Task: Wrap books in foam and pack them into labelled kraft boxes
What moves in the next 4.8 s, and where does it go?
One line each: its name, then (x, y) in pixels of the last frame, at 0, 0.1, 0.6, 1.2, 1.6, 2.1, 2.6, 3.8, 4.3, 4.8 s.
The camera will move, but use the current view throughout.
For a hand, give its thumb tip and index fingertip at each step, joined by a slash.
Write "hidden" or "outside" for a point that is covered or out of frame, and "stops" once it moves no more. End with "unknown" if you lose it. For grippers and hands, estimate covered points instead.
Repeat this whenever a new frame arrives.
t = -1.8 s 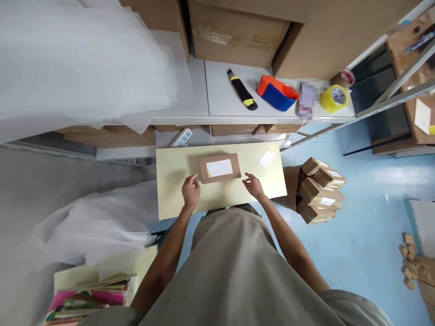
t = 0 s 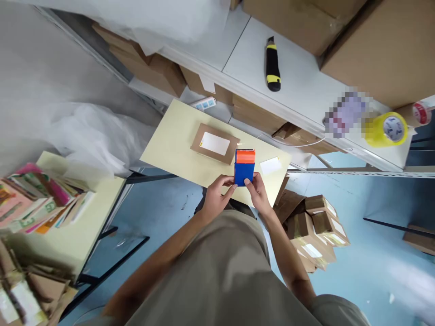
orange and blue tape dispenser: (245, 168) (247, 170) (238, 182) (233, 192) (239, 197) (249, 187) (248, 178) (251, 177) (238, 184) (234, 182)
left hand: (236, 184)/(237, 180) (235, 186)/(237, 182) (229, 170)/(229, 160) (223, 178)/(223, 180) (226, 184)/(226, 187) (218, 167)/(219, 169) (219, 160)/(220, 161) unknown
right hand: (246, 179)/(244, 177) (242, 181)/(239, 176) (233, 191)/(233, 184) (232, 199)/(236, 189) (239, 202)/(245, 203) (249, 193)/(257, 189) (246, 183)/(255, 181) (246, 183)/(254, 178) (234, 190)/(240, 185) (231, 189)/(235, 184)

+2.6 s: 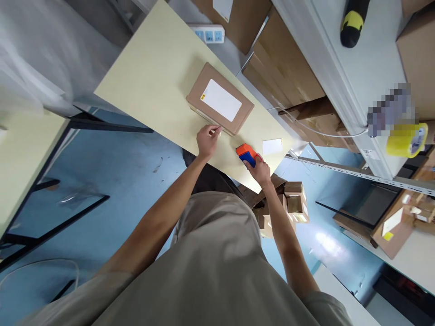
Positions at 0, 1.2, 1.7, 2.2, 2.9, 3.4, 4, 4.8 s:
small kraft cardboard box: (220, 100) hidden (219, 105) (219, 107) (231, 111) (230, 111) (225, 117) (235, 128)
orange and blue tape dispenser: (247, 156) (251, 156) (236, 161) (232, 157) (236, 165) (262, 144) (242, 146) (249, 154)
right hand: (244, 161)/(253, 161) (244, 161)/(252, 158) (230, 166)/(236, 161) (227, 165)/(232, 159) (231, 173)/(234, 169) (259, 150)/(261, 145) (245, 152)/(241, 147) unknown

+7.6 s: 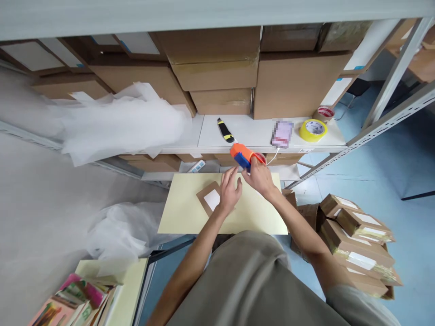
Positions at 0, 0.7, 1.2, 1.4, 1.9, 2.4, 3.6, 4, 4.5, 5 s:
small kraft cardboard box: (213, 199) (213, 199) (216, 202) (218, 199) (222, 200) (222, 203) (231, 192) stops
orange and blue tape dispenser: (246, 158) (249, 129) stops
white adhesive label: (267, 188) (267, 188) (267, 188) (267, 188) (267, 188) (267, 188) (267, 188) (267, 187) (265, 188) (274, 182)
left hand: (239, 179)/(240, 166) (215, 181)/(216, 172) (218, 182)/(215, 184) (214, 180)/(213, 185) (209, 199)/(209, 198) (210, 204)/(209, 203) (213, 209)/(216, 202) (233, 185)/(234, 178) (262, 191)/(265, 186) (265, 195)/(266, 196)
right hand: (246, 168)/(249, 161) (242, 162)/(244, 154) (234, 206)/(228, 211) (237, 204)/(231, 208) (245, 202)/(243, 205) (234, 206)/(242, 209) (250, 205)/(247, 200) (267, 188)/(275, 183) (267, 187)/(271, 185) (275, 184)/(277, 185)

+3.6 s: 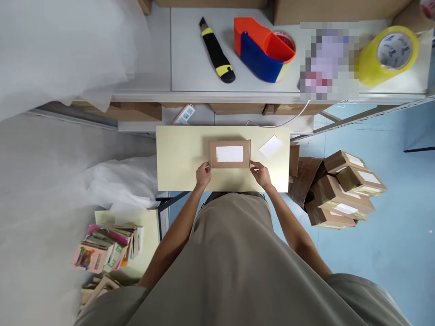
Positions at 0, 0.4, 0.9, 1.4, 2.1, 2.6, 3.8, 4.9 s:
white adhesive label: (271, 147) (270, 146) (268, 146) (284, 148) (292, 149) (290, 168) (373, 174) (307, 167)
left hand: (210, 171)/(212, 163) (231, 146)/(233, 138) (266, 154)/(271, 147) (272, 165)/(273, 165) (288, 171)/(284, 173) (293, 170)/(289, 174) (297, 159)/(297, 160) (310, 170)/(297, 171)
right hand: (250, 167)/(247, 162) (271, 147)/(280, 141) (271, 145)/(275, 143) (287, 151)/(288, 150) (297, 155)/(296, 149) (296, 170)/(293, 167) (388, 182)/(373, 184) (310, 176)/(306, 178)

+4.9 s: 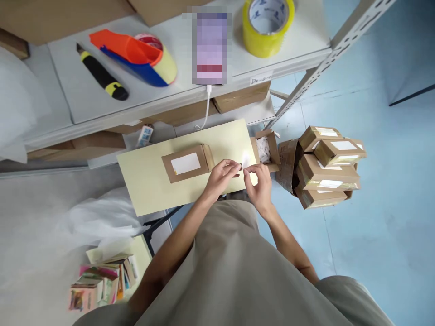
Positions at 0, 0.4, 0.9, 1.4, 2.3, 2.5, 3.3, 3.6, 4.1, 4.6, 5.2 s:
white adhesive label: (245, 160) (198, 173) (154, 189) (166, 185) (187, 166) stops
left hand: (241, 165)/(237, 167) (184, 182)/(188, 182) (131, 202)/(143, 199) (153, 192)/(159, 191) (173, 170)/(177, 172) (174, 169)/(178, 171) (175, 168)/(179, 169) (175, 168)/(179, 169) (174, 168)/(179, 169) (175, 169)/(178, 170) (178, 173)/(176, 172)
right hand: (245, 171)/(244, 174) (188, 193)/(189, 192) (174, 183)/(185, 181) (176, 187)/(186, 189) (201, 165)/(203, 168) (202, 164)/(204, 166) (202, 164)/(205, 165) (200, 162)/(203, 163) (189, 171)/(192, 170) (181, 170)/(184, 165) (172, 159)/(185, 159)

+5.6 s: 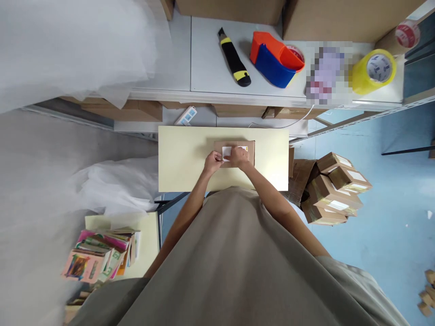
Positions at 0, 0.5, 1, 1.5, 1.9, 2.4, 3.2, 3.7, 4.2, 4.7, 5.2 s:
small kraft cardboard box: (235, 153) (235, 153) (234, 153) (259, 168) (258, 171) (276, 209) (342, 218) (344, 213) stops
left hand: (223, 161)/(221, 157) (223, 155)/(221, 156) (215, 170)/(217, 164) (247, 169)/(240, 169) (246, 175)/(242, 174) (266, 215)/(260, 209) (338, 220)/(333, 214) (341, 225)/(335, 217) (327, 227)/(324, 222) (279, 225)/(279, 221) (249, 214)/(249, 209)
right hand: (224, 157)/(231, 154) (248, 157)/(252, 161) (255, 169)/(252, 164) (282, 163)/(278, 165) (283, 169)/(278, 171) (303, 213)/(297, 211) (373, 234)/(360, 228) (365, 229)/(358, 224) (359, 226)/(353, 222) (301, 223)/(299, 219) (267, 208)/(265, 206)

